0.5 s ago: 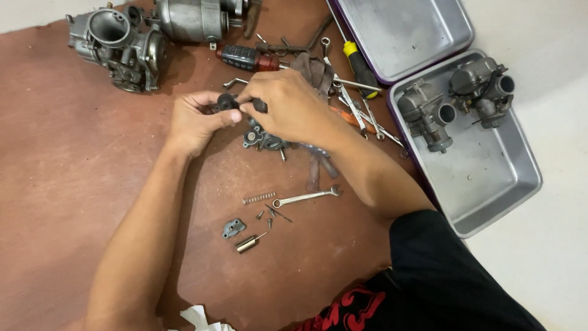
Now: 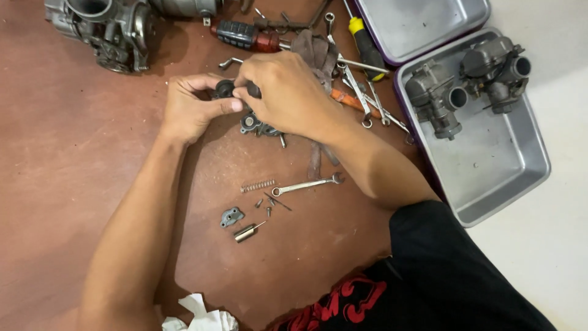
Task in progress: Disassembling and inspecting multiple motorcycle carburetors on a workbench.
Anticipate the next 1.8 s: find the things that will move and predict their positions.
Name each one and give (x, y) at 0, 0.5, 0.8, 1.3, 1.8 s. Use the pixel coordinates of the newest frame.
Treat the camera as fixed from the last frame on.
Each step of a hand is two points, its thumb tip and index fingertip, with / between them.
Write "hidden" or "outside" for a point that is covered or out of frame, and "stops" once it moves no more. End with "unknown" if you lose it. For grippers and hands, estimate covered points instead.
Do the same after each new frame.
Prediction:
small dark-handled tool: (253, 90) hidden hidden hidden (252, 140)
left hand: (239, 107)/(233, 89) (235, 101)/(230, 80) (235, 97)/(230, 81) (233, 95)/(225, 71) (234, 96)/(225, 70)
right hand: (243, 92)/(246, 88) (244, 107)/(247, 111) (259, 208)/(264, 204) (249, 207)/(256, 217) (247, 178)/(246, 184)

